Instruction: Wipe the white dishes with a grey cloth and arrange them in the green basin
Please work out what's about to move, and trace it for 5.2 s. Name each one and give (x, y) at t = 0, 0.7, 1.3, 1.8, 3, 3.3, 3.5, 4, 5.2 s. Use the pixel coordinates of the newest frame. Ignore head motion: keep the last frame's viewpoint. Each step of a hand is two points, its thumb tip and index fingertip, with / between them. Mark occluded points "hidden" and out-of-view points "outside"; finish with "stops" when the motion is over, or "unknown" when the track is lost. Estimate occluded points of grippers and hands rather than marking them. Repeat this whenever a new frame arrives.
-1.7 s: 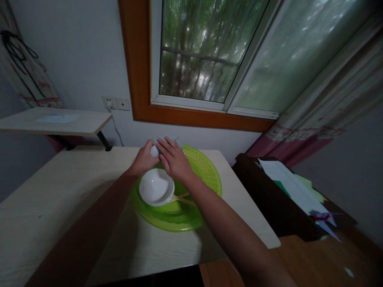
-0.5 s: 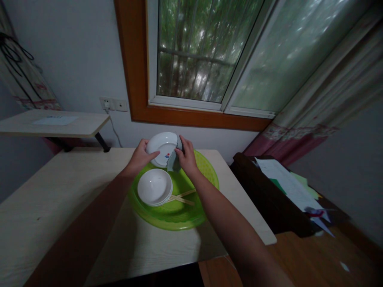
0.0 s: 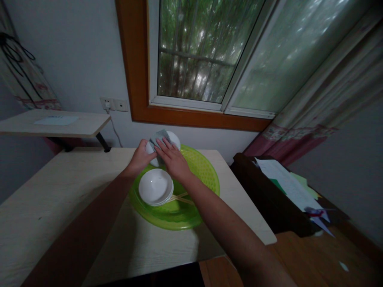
grey cloth: (164, 141) (171, 146) (174, 151) (172, 165) (176, 146) (165, 142) (173, 149) (170, 143) (170, 147)
right hand: (167, 156)/(156, 145) (168, 152)/(167, 137) (173, 148)/(174, 135) (171, 150)/(176, 140) (173, 150)/(176, 134) (162, 157)/(158, 142) (172, 149)/(174, 136) (159, 157)/(156, 142) (171, 148)/(170, 135)

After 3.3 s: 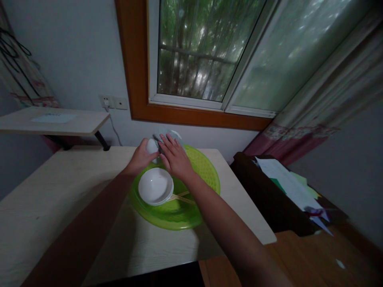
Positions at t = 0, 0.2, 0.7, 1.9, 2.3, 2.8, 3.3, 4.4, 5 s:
grey cloth: (165, 141) (173, 148) (171, 142) (170, 145) (168, 143) (169, 159) (173, 161) (175, 148) (175, 152)
left hand: (160, 152)/(153, 146) (159, 151)/(151, 145) (161, 152)/(155, 143) (161, 154)/(154, 147) (159, 150)/(151, 144) (155, 146)/(146, 140) (157, 148)/(147, 141) (161, 154)/(155, 147) (160, 151)/(152, 145)
right hand: (162, 156)/(158, 141) (172, 148)/(174, 135) (159, 156)/(156, 141) (171, 147)/(170, 134) (166, 151)/(166, 136) (169, 150)/(174, 139) (172, 148)/(180, 135) stops

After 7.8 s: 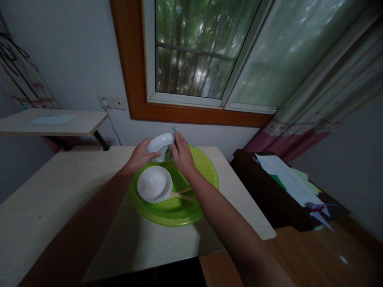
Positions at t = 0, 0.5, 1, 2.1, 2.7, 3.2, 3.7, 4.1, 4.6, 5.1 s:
grey cloth: (172, 147) (173, 149) (171, 162) (165, 142) (175, 150) (169, 144) (171, 163) (178, 157) (176, 148) (174, 141)
left hand: (161, 153)/(154, 148) (160, 152)/(154, 146) (157, 149)/(149, 142) (160, 153)/(154, 147) (161, 153)/(152, 148) (161, 153)/(153, 148) (155, 147)/(147, 142) (158, 148)/(152, 141) (158, 148)/(154, 145) (159, 150)/(157, 147)
right hand: (171, 145)/(173, 132) (172, 144)/(174, 132) (172, 148)/(180, 135) (157, 155)/(152, 142) (178, 142)/(177, 134) (168, 147)/(167, 133) (170, 149)/(179, 136) (177, 146)/(180, 134) (176, 145)/(175, 132) (172, 145)/(170, 132)

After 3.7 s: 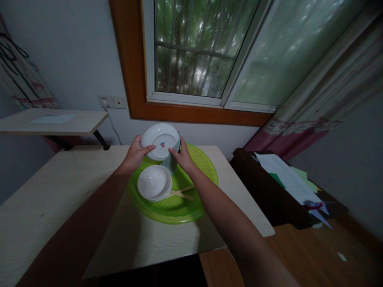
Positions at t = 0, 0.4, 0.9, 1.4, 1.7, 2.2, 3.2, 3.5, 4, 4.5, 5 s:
white plate with flower motif: (160, 142) (164, 147) (163, 147) (164, 148) (165, 147) (163, 147) (155, 139) (158, 141) (153, 138) (158, 141) (162, 142)
grey cloth: (171, 162) (178, 155) (175, 147) (173, 140) (175, 151) (171, 139) (168, 140) (158, 143) (167, 142) (172, 139) (172, 167)
left hand: (155, 146)/(147, 141) (158, 148)/(152, 140) (158, 147)/(154, 144) (159, 149)/(156, 146) (159, 148)/(155, 145) (159, 148)/(156, 145) (144, 137)/(142, 138) (146, 137)/(142, 141) (140, 135)/(139, 138) (146, 138)/(144, 140) (149, 140)/(145, 140)
right hand: (169, 148)/(179, 135) (176, 145)/(180, 134) (175, 144)/(175, 131) (171, 144)/(170, 131) (178, 140)/(177, 130) (170, 143)/(166, 132) (162, 151)/(159, 143) (156, 158)/(150, 149) (163, 152)/(160, 146) (168, 147)/(166, 137) (172, 145)/(175, 140)

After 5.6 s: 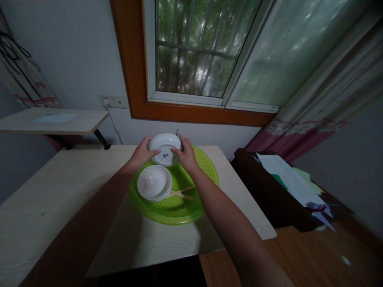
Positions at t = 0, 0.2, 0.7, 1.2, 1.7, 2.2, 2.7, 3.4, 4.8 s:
grey cloth: (180, 144) (178, 145) (174, 148) (163, 149) (170, 158) (163, 152) (174, 161) (176, 162) (170, 160)
left hand: (161, 151)/(156, 140) (161, 153)/(157, 142) (161, 156)/(159, 145) (160, 156)/(157, 146) (161, 156)/(159, 146) (160, 155)/(158, 145) (160, 155)/(158, 146) (160, 155)/(158, 146) (160, 149)/(156, 148)
right hand: (173, 147)/(177, 134) (172, 149)/(176, 135) (170, 152)/(170, 139) (163, 153)/(159, 144) (170, 148)/(170, 141) (162, 154)/(158, 146) (176, 150)/(171, 148) (178, 148)/(175, 147) (169, 155)/(168, 154)

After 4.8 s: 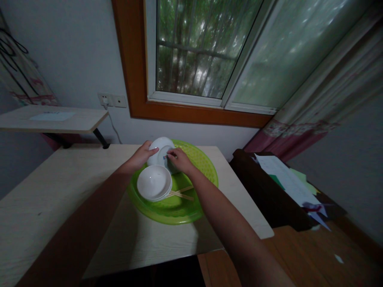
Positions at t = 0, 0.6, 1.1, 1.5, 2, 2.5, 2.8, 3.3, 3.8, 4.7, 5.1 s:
white plate with flower motif: (162, 153) (161, 148) (155, 140) (161, 144) (155, 139) (155, 139) (155, 138) (156, 139) (156, 138) (158, 140) (159, 141)
grey cloth: (169, 159) (166, 144) (167, 147) (162, 144) (170, 144) (169, 145) (169, 144) (169, 145) (169, 145) (163, 147) (161, 147)
left hand: (160, 149)/(156, 148) (153, 142)/(149, 143) (145, 136)/(141, 138) (150, 139)/(147, 139) (143, 135)/(140, 138) (143, 135)/(139, 139) (143, 135)/(139, 138) (143, 135)/(140, 138) (143, 135)/(140, 138) (146, 138)/(142, 139) (148, 139)/(144, 138)
right hand: (169, 155)/(167, 154) (166, 156)/(154, 149) (170, 154)/(162, 146) (159, 158)/(151, 145) (171, 149)/(167, 140) (172, 152)/(165, 143) (172, 153)/(164, 144) (171, 154)/(163, 145) (171, 156)/(161, 149) (161, 160)/(152, 150) (164, 153)/(162, 137)

